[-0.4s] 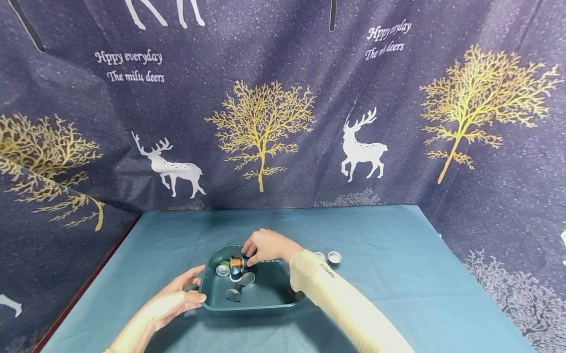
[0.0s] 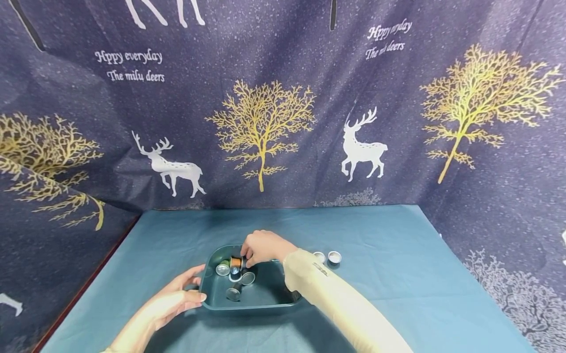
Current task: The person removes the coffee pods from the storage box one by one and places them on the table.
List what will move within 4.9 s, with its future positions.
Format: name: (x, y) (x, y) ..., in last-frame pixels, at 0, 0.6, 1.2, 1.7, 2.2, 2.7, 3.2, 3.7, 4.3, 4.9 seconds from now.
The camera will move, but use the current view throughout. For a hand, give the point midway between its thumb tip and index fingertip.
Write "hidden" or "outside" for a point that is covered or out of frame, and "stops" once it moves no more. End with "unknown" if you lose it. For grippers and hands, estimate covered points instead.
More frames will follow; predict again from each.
dark blue coffee pod: (245, 262) (242, 266) (244, 266) (246, 254) (252, 249) (267, 241) (283, 240) (296, 238) (310, 237) (327, 239)
right hand: (242, 264) (241, 270) (240, 268) (243, 255) (249, 250) (265, 242) (281, 242) (295, 238) (310, 238) (325, 240)

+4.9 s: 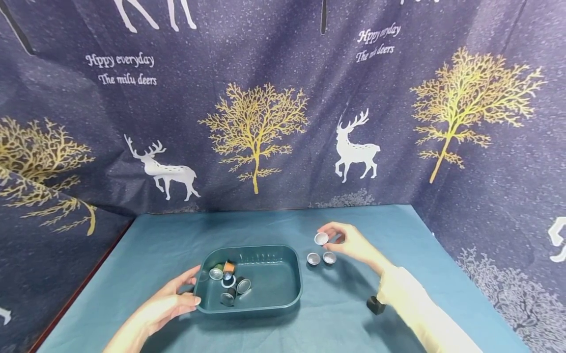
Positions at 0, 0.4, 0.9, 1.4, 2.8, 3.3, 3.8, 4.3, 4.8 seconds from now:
dark blue coffee pod: (321, 239) (331, 243) (339, 246) (344, 253) stops
right hand: (320, 241) (329, 244) (337, 248) (342, 256) (343, 258) (342, 259) (341, 259) (335, 244) (320, 227)

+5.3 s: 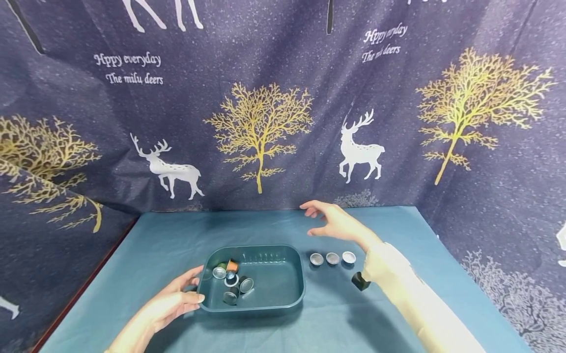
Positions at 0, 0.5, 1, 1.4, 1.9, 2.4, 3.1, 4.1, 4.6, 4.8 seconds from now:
orange coffee pod: (233, 266) (233, 266) (233, 266) (233, 266) (233, 266) (231, 269) (231, 269) (231, 256) (235, 251) (239, 250)
right hand: (302, 221) (274, 226) (251, 238) (236, 250) (230, 258) (226, 270) (224, 272) (228, 260) (232, 254) (236, 253)

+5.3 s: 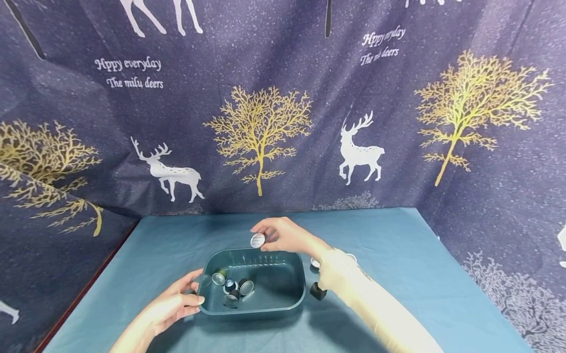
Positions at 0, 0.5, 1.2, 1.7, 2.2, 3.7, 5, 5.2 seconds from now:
orange coffee pod: (258, 240) (283, 242) (315, 242) (335, 245) (356, 246) (365, 259) stops
right hand: (255, 243) (280, 245) (311, 245) (332, 246) (352, 247) (363, 261) stops

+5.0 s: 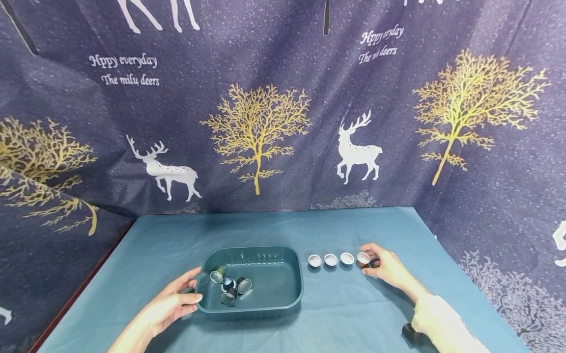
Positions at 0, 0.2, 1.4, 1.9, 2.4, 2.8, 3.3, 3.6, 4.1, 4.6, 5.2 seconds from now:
right hand: (361, 261) (361, 260) (336, 236) (310, 231) (288, 233) (268, 238) (244, 254) (236, 260) (233, 276) (238, 287) (236, 286)

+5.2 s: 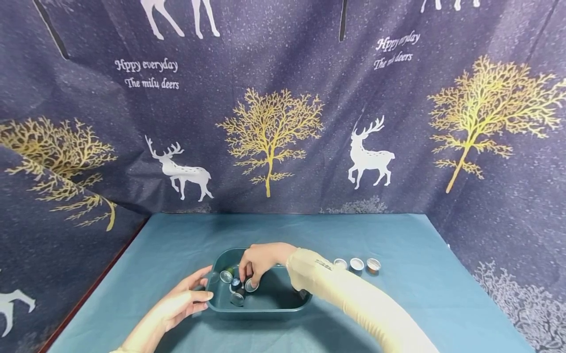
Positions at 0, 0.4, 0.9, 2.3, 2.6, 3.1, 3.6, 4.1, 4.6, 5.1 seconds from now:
dark coffee pod with silver lid: (252, 284) (249, 270) (252, 268) (278, 253) (284, 252) (293, 253) (302, 254) (312, 257) (318, 264) (324, 276)
right hand: (246, 287) (243, 272) (245, 270) (273, 258) (279, 256) (290, 258) (298, 257) (309, 260) (317, 267) (323, 279)

